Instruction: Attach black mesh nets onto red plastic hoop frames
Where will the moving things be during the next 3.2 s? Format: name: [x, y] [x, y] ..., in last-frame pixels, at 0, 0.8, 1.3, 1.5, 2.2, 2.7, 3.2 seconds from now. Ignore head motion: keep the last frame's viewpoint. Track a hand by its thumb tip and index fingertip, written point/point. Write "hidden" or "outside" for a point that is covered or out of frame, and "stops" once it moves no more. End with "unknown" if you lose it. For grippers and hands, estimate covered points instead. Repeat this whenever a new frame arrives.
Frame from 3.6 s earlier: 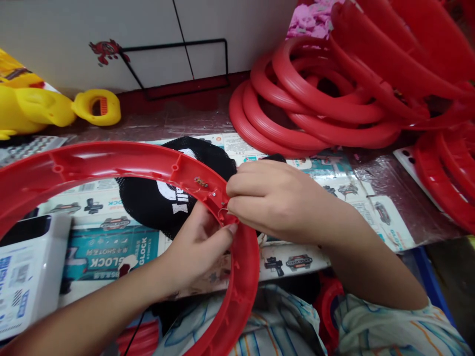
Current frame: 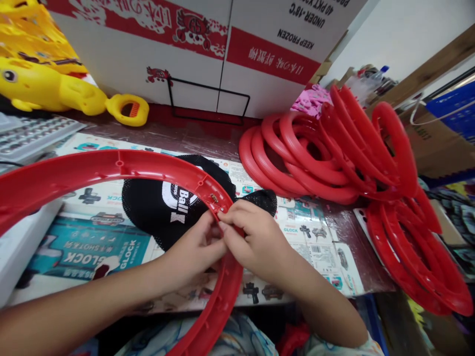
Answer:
red plastic hoop frame: [96, 262] [77, 256] [80, 250] [91, 254] [137, 240] [279, 242] [306, 273]
black mesh net with Throw Ball logo: [172, 201] [172, 201] [172, 201] [172, 201] [172, 201] [180, 211] [161, 220]
left hand: [240, 236]/[230, 219] [231, 223]/[224, 210] [233, 230]/[225, 213] [235, 229]/[228, 213] [219, 213]/[216, 194] [177, 213]/[172, 224] [187, 179]/[173, 196]
right hand: [225, 222]/[214, 229] [219, 222]/[200, 213] [229, 219]/[216, 212] [239, 218]/[229, 217] [281, 182]/[260, 200] [414, 273]/[365, 253] [427, 311]/[383, 288]

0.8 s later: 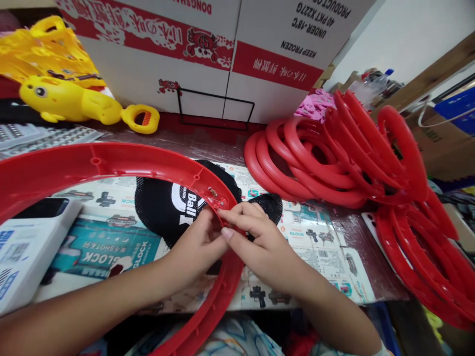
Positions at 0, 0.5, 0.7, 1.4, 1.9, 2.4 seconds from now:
red plastic hoop frame: [93, 257] [96, 252] [106, 255] [148, 243] [285, 247] [312, 279]
black mesh net with Throw Ball logo: [184, 205] [184, 205] [184, 205] [184, 205] [189, 215] [172, 224]
left hand: [238, 227]/[231, 214] [240, 233]/[232, 217] [242, 233]/[235, 216] [226, 217]/[223, 198] [187, 216]/[181, 227] [197, 184]/[183, 200]
right hand: [226, 225]/[208, 217] [236, 223]/[224, 216] [246, 222]/[237, 221] [286, 187]/[265, 204] [424, 279]/[373, 258] [441, 320]/[393, 295]

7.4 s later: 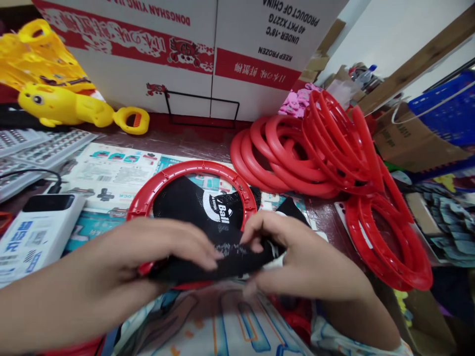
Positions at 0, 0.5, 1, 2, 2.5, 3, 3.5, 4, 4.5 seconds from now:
black mesh net with Throw Ball logo: [215, 261] [208, 281] [183, 278] [200, 211] stops
right hand: [244, 279]/[242, 248] [224, 336]/[238, 308] [218, 231]/[209, 236] [207, 160]/[206, 159] [207, 163]/[203, 164] [208, 164]/[202, 163] [211, 161]/[208, 162] [212, 160]/[213, 166] [213, 160]/[215, 167]

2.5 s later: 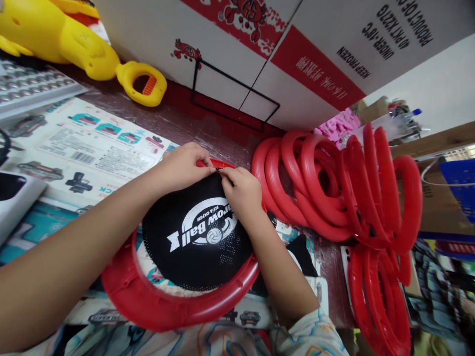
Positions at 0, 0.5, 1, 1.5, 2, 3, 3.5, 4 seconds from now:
left hand: [213, 168]/[211, 170] [210, 165]/[208, 171] [209, 166]/[210, 167] [214, 174]/[223, 173] [212, 177]/[223, 174] [210, 183]/[228, 175] stops
right hand: [224, 174]/[218, 171] [224, 175]/[217, 169] [230, 174]/[224, 171] [231, 171]/[229, 177] [232, 172]/[231, 180] [242, 180]/[238, 173] stops

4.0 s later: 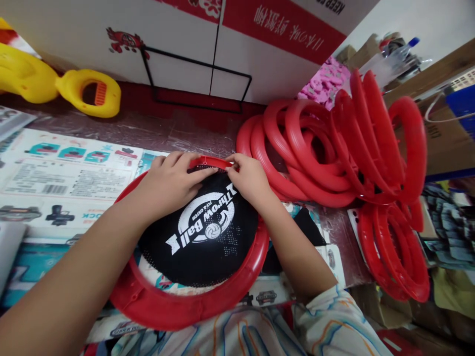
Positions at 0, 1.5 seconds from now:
red plastic hoop frame: [189, 241] [200, 249]
left hand: [198, 180]/[214, 167] [199, 178]/[197, 162]
right hand: [230, 166]/[223, 161] [223, 175]/[226, 179]

